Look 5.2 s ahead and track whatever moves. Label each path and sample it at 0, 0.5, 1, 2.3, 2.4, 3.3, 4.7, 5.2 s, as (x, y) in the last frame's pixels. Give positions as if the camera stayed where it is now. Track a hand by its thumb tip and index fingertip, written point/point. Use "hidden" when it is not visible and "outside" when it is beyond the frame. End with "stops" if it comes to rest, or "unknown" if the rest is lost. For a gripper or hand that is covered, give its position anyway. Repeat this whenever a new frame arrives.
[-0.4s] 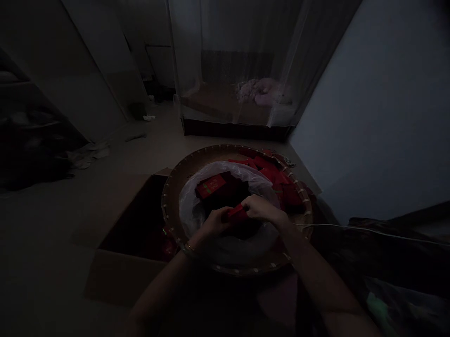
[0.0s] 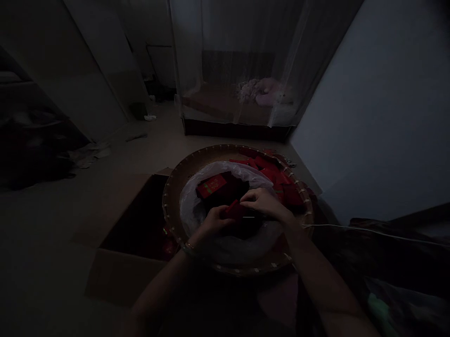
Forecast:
red pouch with gold print: (234, 212) (232, 211) (230, 216) (232, 211) (232, 213) (229, 207) (227, 207) (225, 204)
left hand: (236, 221)/(235, 213) (234, 217)/(234, 209) (228, 207)/(228, 209) (236, 222)/(234, 211) (237, 225)/(236, 214) (235, 218)/(231, 208) (227, 202)/(227, 202) (217, 198)/(225, 198)
right hand: (242, 203)/(238, 204) (237, 204)/(235, 205) (234, 206)/(235, 210) (237, 202)/(234, 207) (239, 212)/(232, 211) (243, 192)/(242, 191) (230, 197)/(233, 196) (236, 191)/(235, 196)

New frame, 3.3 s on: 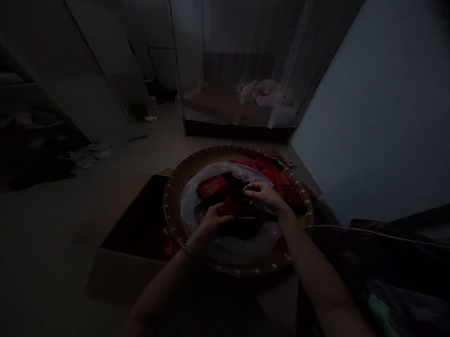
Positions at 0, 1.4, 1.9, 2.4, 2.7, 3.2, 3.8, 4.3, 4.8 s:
red pouch with gold print: (230, 208) (228, 207) (226, 204) (220, 204) (222, 204) (232, 202) (222, 192) (230, 203) (226, 219)
left hand: (236, 218)/(232, 208) (228, 202)/(228, 202) (219, 198)/(226, 198) (226, 210)/(218, 197) (226, 210)/(219, 197) (234, 210)/(230, 200) (226, 202)/(225, 185) (223, 206)/(221, 187) (225, 207)/(229, 206)
right hand: (244, 193)/(243, 192) (231, 198)/(234, 197) (237, 191)/(236, 197) (233, 193)/(238, 202) (238, 190)/(237, 194) (231, 195)/(228, 197) (232, 196)/(231, 195) (234, 201)/(236, 198) (230, 205)/(231, 205)

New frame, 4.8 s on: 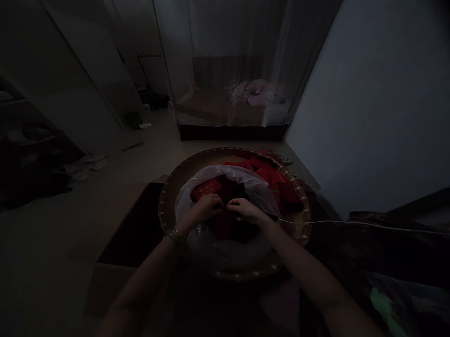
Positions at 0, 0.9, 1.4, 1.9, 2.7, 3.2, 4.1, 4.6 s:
red pouch with gold print: (222, 223) (231, 228) (230, 223) hidden hidden hidden hidden hidden
red pouch with gold print: (207, 189) (207, 189) (207, 189) (207, 189) (207, 189) (207, 189) (207, 189) (217, 197)
left hand: (221, 211)/(225, 210) (226, 230)/(223, 222) (225, 214)/(228, 214) (226, 215)/(226, 218) (226, 214)/(228, 214) stops
right hand: (226, 209)/(227, 209) (243, 193)/(234, 197) (240, 188)/(233, 192) (228, 193)/(228, 196) (237, 191)/(228, 190) (243, 208)/(235, 205) (243, 198)/(240, 197) (241, 204)/(235, 201)

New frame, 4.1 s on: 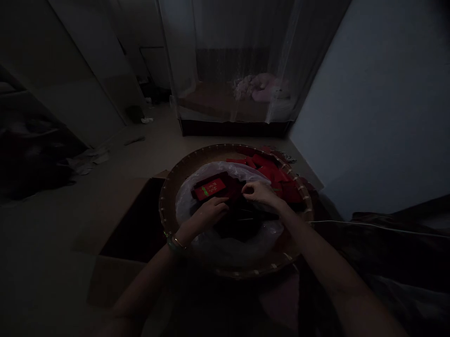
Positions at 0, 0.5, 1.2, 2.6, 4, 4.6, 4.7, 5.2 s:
red pouch with gold print: (210, 189) (218, 194) (217, 196) (222, 195) stops
right hand: (244, 196)/(241, 195) (242, 202)/(236, 199) (230, 202)/(223, 198) (235, 208)/(230, 208) (231, 203)/(229, 201) (228, 212)/(229, 213) (228, 212)/(227, 212) (231, 216)/(231, 216)

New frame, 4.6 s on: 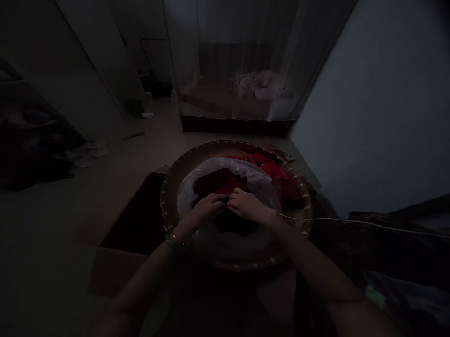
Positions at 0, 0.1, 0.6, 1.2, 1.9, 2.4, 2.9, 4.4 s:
left hand: (224, 208)/(226, 208) (224, 209)/(226, 208) (223, 208)/(225, 208) (225, 203)/(226, 198) (227, 196)/(226, 195) (226, 199)/(225, 194) (223, 211)/(226, 211) (225, 198)/(224, 198)
right hand: (229, 207)/(229, 208) (229, 206)/(228, 207) (231, 211)/(231, 211) (230, 201)/(228, 201) (232, 194)/(232, 192) (233, 199)/(230, 193) (230, 206)/(227, 205) (229, 200)/(228, 196)

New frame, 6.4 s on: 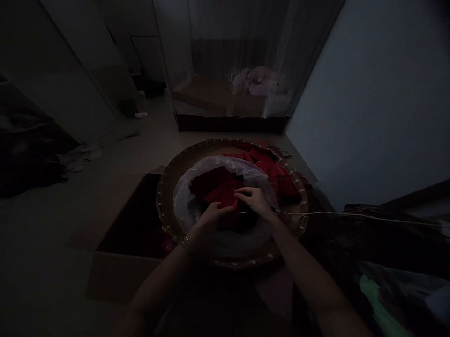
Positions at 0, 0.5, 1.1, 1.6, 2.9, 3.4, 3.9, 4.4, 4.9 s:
red pouch with gold print: (228, 203) (223, 200) (232, 206) (232, 207) (226, 201) (226, 196) (226, 203) (183, 185) hidden
corded soldering iron: (262, 207) (257, 205) (251, 196) (253, 193) (259, 193) (255, 217) stops
left hand: (235, 208)/(234, 208) (231, 206)/(230, 204) (241, 212)/(238, 209) (233, 213)/(233, 212) (224, 208)/(223, 205) (224, 206)/(223, 203) (225, 191)/(225, 195) (221, 208)/(223, 201) (224, 198)/(222, 201)
right hand: (236, 193)/(235, 192) (255, 212)/(250, 200) (247, 203)/(241, 195) (247, 199)/(243, 192) (254, 201)/(249, 192) (240, 199)/(238, 193) (229, 192)/(230, 193) (205, 177)/(203, 168) (239, 206)/(235, 204)

